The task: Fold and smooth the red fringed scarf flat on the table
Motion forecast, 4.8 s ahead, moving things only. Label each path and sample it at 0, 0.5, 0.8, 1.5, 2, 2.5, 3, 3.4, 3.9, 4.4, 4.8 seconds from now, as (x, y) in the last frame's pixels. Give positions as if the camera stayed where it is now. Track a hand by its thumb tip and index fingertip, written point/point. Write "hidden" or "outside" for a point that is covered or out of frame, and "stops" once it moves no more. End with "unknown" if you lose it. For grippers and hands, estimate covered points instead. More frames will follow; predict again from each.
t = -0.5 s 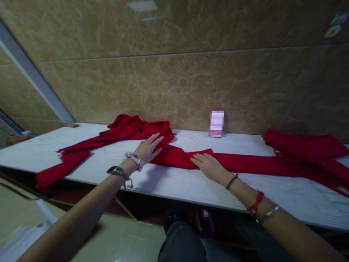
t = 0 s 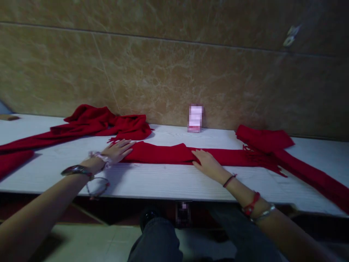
red fringed scarf folded into a long strip: (184, 155) (173, 155) (170, 155) (165, 154) stops
right hand: (194, 162)/(192, 151) (195, 158)/(186, 151) (225, 156)/(214, 153) (241, 161)/(230, 158) (245, 155)/(238, 154) (250, 157)/(242, 155) (248, 162)/(241, 160) (241, 153)/(236, 150) (238, 163)/(230, 160) (242, 154)/(237, 153) (247, 157)/(241, 157)

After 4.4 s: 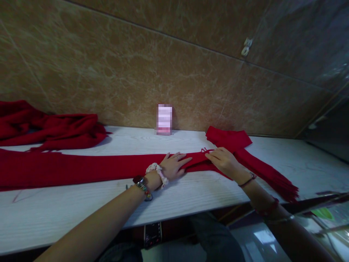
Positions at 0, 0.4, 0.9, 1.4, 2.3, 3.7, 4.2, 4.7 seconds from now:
red fringed scarf folded into a long strip: (123, 167) (123, 167) (124, 167) (123, 167) (124, 166) (119, 160) (123, 159) (123, 159)
left hand: (184, 170)/(191, 159) (177, 171)/(186, 159) (174, 172)/(188, 169) (184, 178)/(190, 168) (183, 179)/(190, 171) (167, 173)/(176, 166) (167, 173)/(175, 166) (168, 172)/(175, 163)
right hand: (209, 159)/(205, 158) (214, 161)/(209, 161) (211, 173)/(206, 173) (214, 161)/(208, 161) (226, 159)/(222, 162) (211, 171)/(205, 173) (204, 159)/(200, 159) (202, 155)/(198, 156)

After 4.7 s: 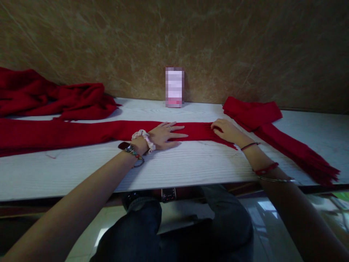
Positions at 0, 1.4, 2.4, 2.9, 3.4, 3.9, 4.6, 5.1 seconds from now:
red fringed scarf folded into a long strip: (134, 130) (133, 132) (132, 132) (131, 132) (129, 133) (129, 132) (126, 132) (143, 135)
left hand: (179, 145)/(186, 137) (179, 143)/(186, 137) (179, 142)/(187, 136) (179, 142)/(187, 136) (179, 142)/(187, 135) (180, 142)/(188, 136) (172, 132)/(173, 121) (156, 139)/(159, 129)
right hand: (216, 130)/(212, 131) (230, 126)/(224, 125) (228, 123)/(225, 126) (229, 121)/(226, 124) (209, 135)/(207, 125) (208, 128)/(206, 119) (181, 130)/(180, 122) (195, 134)/(192, 126)

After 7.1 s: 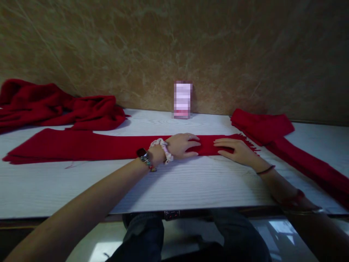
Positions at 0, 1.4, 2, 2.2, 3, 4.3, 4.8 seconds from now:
red fringed scarf folded into a long strip: (145, 146) (144, 146) (144, 146) (145, 146) (151, 146) (156, 147) (152, 147)
left hand: (197, 154)/(200, 147) (192, 157)/(196, 154) (198, 161)/(205, 153) (194, 154)/(202, 147) (158, 152)/(159, 137) (57, 150)/(66, 137) (92, 157)/(102, 154)
right hand: (218, 150)/(211, 146) (225, 156)/(221, 154) (221, 146)/(216, 139) (217, 151)/(208, 141) (164, 147)/(165, 134) (158, 150)/(157, 139) (136, 159)/(135, 156)

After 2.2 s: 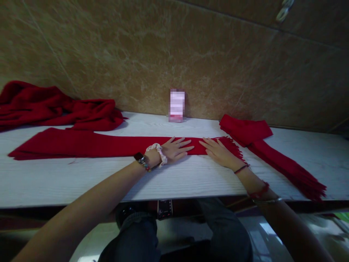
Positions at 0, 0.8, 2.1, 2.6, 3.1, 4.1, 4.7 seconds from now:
red fringed scarf folded into a long strip: (142, 146) (148, 147) stops
left hand: (186, 154)/(193, 148) (153, 152)/(155, 138) (59, 148)/(67, 137) (92, 154)/(101, 153) (82, 148)/(93, 150) (78, 158)/(91, 159) (127, 152)/(132, 142)
right hand: (206, 151)/(199, 143) (159, 147)/(160, 136) (154, 150)/(153, 140) (134, 157)/(132, 155) (139, 152)/(136, 152) (139, 160)/(137, 162) (137, 159)/(135, 147)

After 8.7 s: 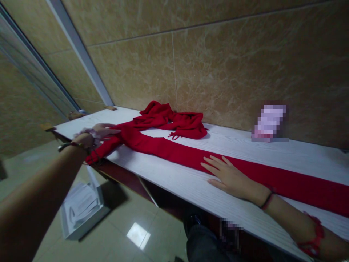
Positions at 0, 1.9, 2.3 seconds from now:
red fringed scarf folded into a long strip: (224, 164) (208, 161) (209, 160)
right hand: (209, 182)/(201, 165) (183, 165)/(173, 159) (187, 162)/(173, 154)

